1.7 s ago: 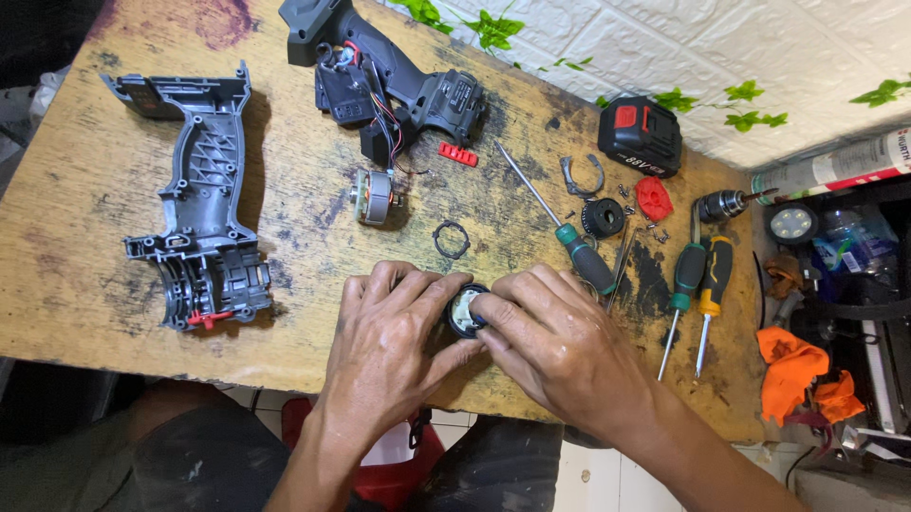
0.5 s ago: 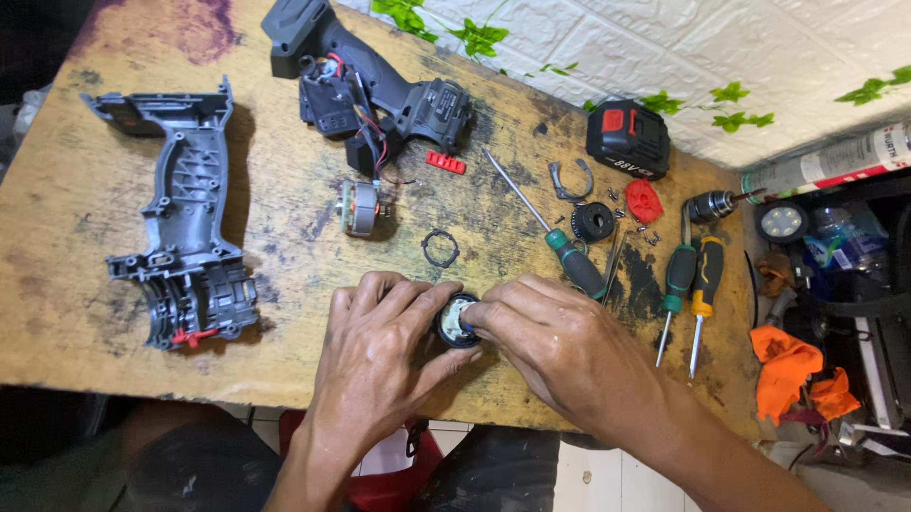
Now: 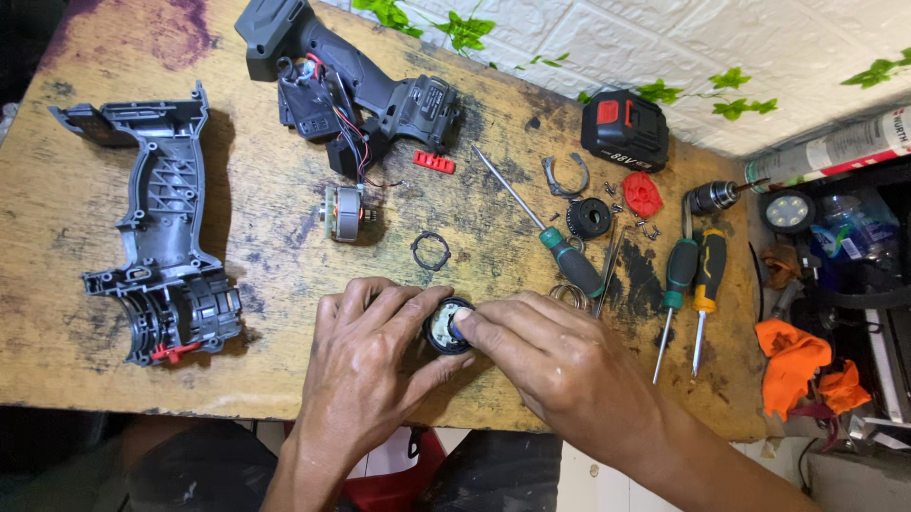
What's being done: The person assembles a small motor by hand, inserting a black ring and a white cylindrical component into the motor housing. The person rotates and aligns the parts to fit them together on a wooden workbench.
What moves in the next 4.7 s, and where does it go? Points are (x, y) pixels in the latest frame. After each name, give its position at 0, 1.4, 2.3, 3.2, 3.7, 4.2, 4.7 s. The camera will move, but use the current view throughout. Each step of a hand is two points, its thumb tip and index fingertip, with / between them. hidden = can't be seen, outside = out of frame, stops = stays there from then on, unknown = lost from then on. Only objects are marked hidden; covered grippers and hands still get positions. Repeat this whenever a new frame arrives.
round black gear housing with metal shaft: (450, 326) (449, 333) (451, 334) (467, 341) (470, 339) (467, 330) (464, 333)
left hand: (469, 357)/(449, 296) (466, 361)/(446, 296) (472, 370)/(442, 283) (470, 344)/(468, 288) (473, 337)/(465, 316) (476, 336)/(467, 327) (470, 340)/(462, 329)
right hand: (497, 342)/(463, 320) (468, 361)/(460, 326) (490, 354)/(465, 323) (501, 350)/(474, 323) (491, 348)/(476, 324) (511, 276)/(481, 252) (430, 276)/(436, 232)

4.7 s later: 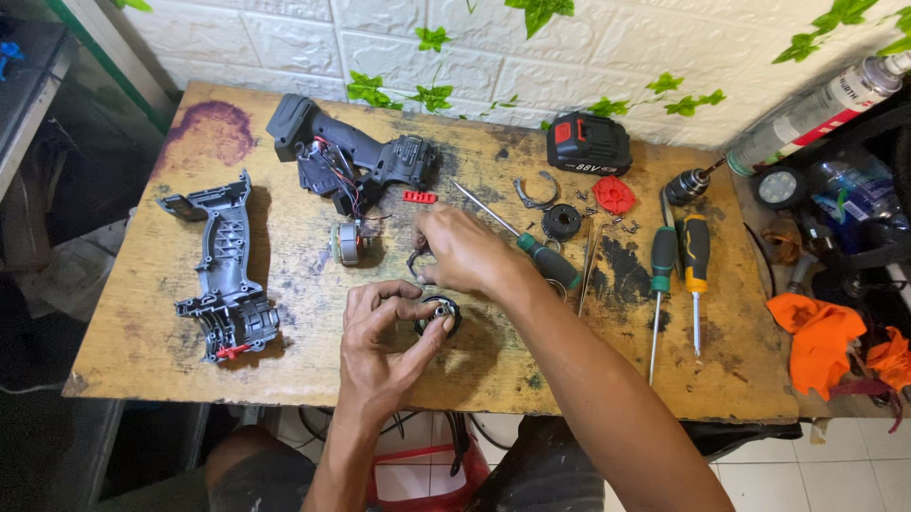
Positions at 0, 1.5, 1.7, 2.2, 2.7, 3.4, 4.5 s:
thin black tabbed ring: (423, 265) (437, 310) (436, 311) (427, 313) stops
left hand: (447, 322)/(437, 312) (445, 318)/(431, 321) (445, 317)/(428, 322) (439, 316)/(429, 315) (431, 323)/(420, 291) (441, 346)/(417, 287) (447, 328)/(427, 293)
right hand: (426, 285)/(427, 250) (456, 294)/(442, 281) (460, 306)/(431, 303) (459, 322)/(459, 329) (459, 323)/(456, 330) (449, 319)/(439, 312) (443, 322)/(447, 318)

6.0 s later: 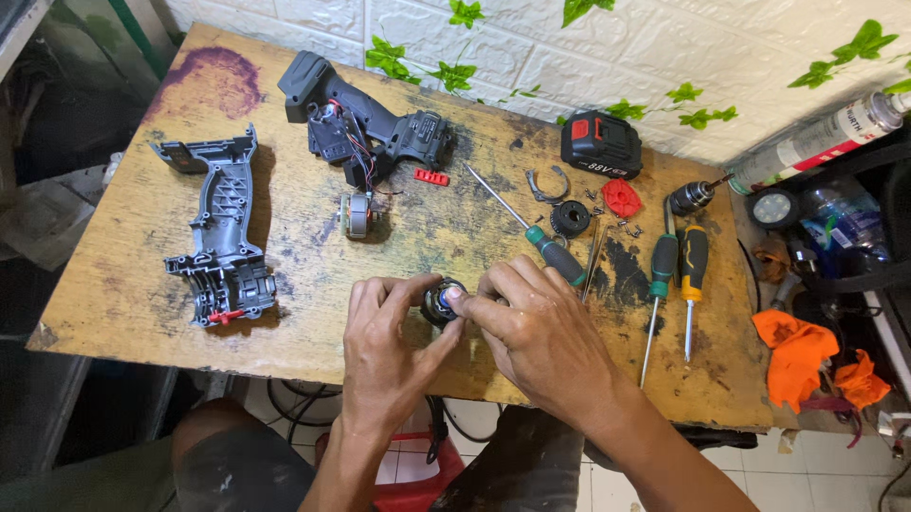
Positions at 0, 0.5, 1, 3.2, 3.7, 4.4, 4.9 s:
round black gear housing with metal shaft: (444, 302) (444, 301) (444, 302) (451, 273) (450, 283) stops
thin black tabbed ring: (444, 300) (444, 300) (444, 300) (451, 273) (450, 284) stops
right hand: (469, 315)/(457, 300) (468, 315)/(456, 301) (467, 318)/(454, 301) (464, 300)/(458, 281) (460, 305)/(454, 285) stops

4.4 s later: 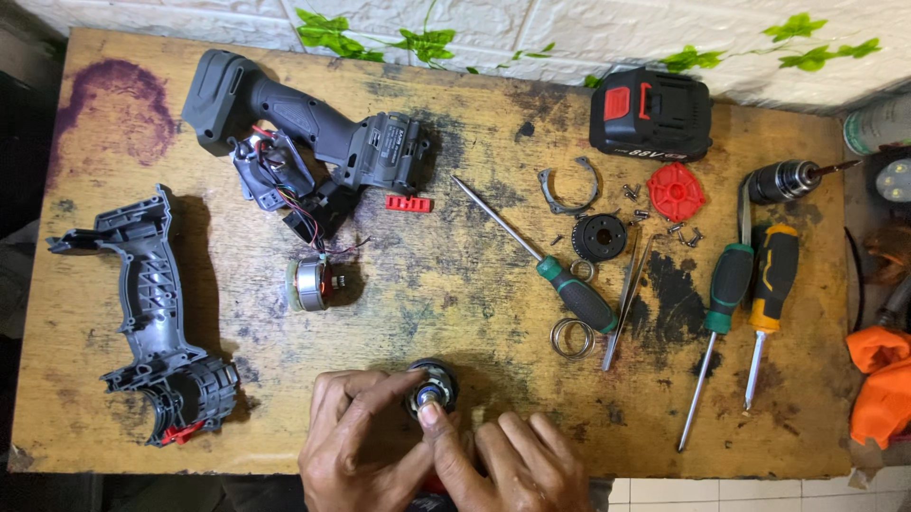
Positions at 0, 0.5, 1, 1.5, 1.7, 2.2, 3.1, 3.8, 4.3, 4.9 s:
round black gear housing with metal shaft: (430, 390) (430, 388) (432, 385) (440, 381) (442, 381) (447, 383) (447, 384) (441, 385) (431, 390) (431, 392)
left hand: (443, 411)/(414, 372) (441, 408)/(415, 372) (444, 410)/(417, 373) (447, 415)/(409, 368) (440, 410)/(411, 371) (436, 403)/(416, 374) (453, 402)/(422, 382) (441, 412)/(412, 373) (429, 418)/(417, 344) (436, 409)/(405, 345)
right hand: (447, 421)/(429, 404) (446, 426)/(430, 406) (446, 417)/(430, 402) (445, 420)/(438, 406) (447, 422)/(442, 411) (454, 424)/(445, 404) (457, 424)/(441, 404) (456, 434)/(440, 405) (462, 440)/(437, 404) (462, 427)/(436, 406)

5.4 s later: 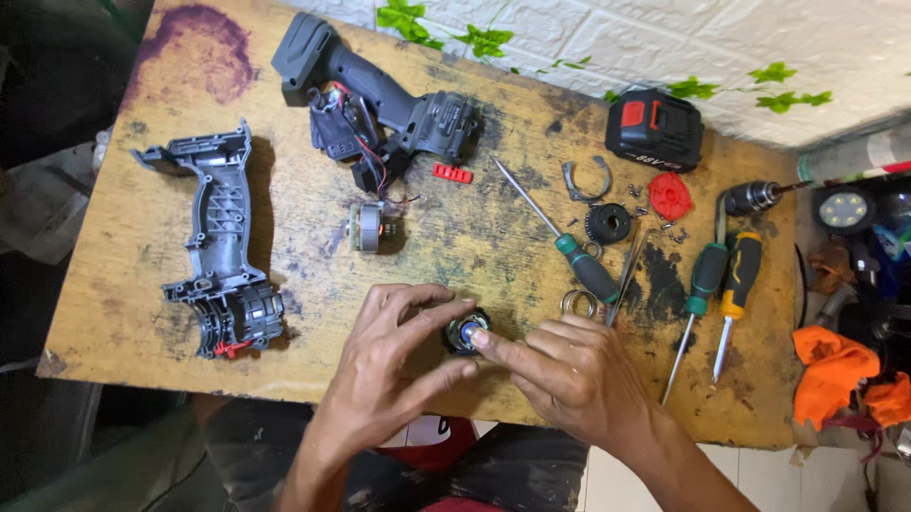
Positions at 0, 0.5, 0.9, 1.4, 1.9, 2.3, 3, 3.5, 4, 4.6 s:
left hand: (473, 365)/(472, 299) (463, 354)/(474, 307) (468, 361)/(478, 311) (482, 379)/(464, 297) (467, 356)/(466, 287) (458, 364)/(486, 291) (479, 381)/(487, 307) (484, 373)/(482, 316) (487, 372)/(474, 322) (499, 372)/(468, 309)

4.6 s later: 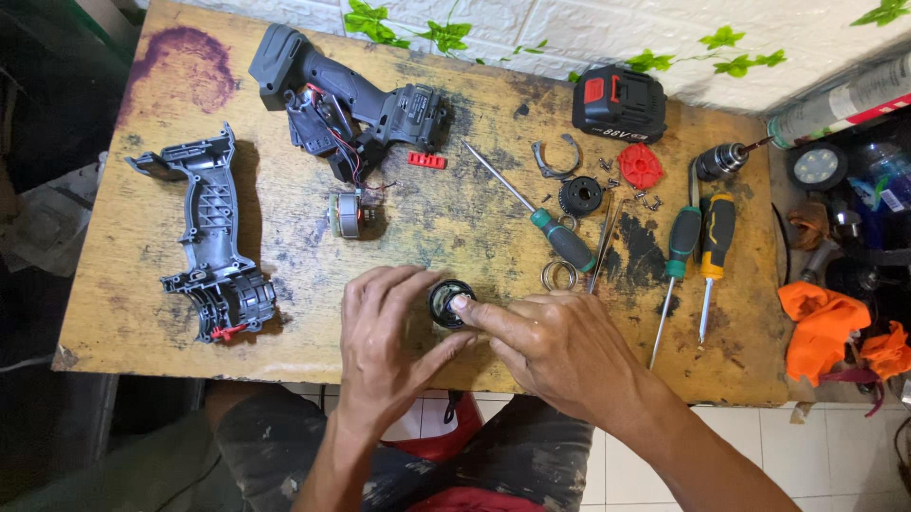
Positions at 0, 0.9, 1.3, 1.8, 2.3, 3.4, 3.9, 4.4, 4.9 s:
left hand: (474, 334)/(440, 275) (450, 329)/(437, 280) (453, 331)/(449, 280) (448, 328)/(455, 279) (422, 312)/(426, 273) (453, 312)/(465, 282) (463, 314)/(468, 294) (465, 313)/(464, 283) (466, 305)/(473, 291)
right hand: (492, 339)/(463, 304) (496, 343)/(459, 305) (496, 342)/(460, 306) (498, 341)/(461, 307) (499, 342)/(462, 308) (493, 333)/(468, 318) (502, 314)/(485, 299) (465, 301)/(480, 282) (463, 292)/(479, 271)

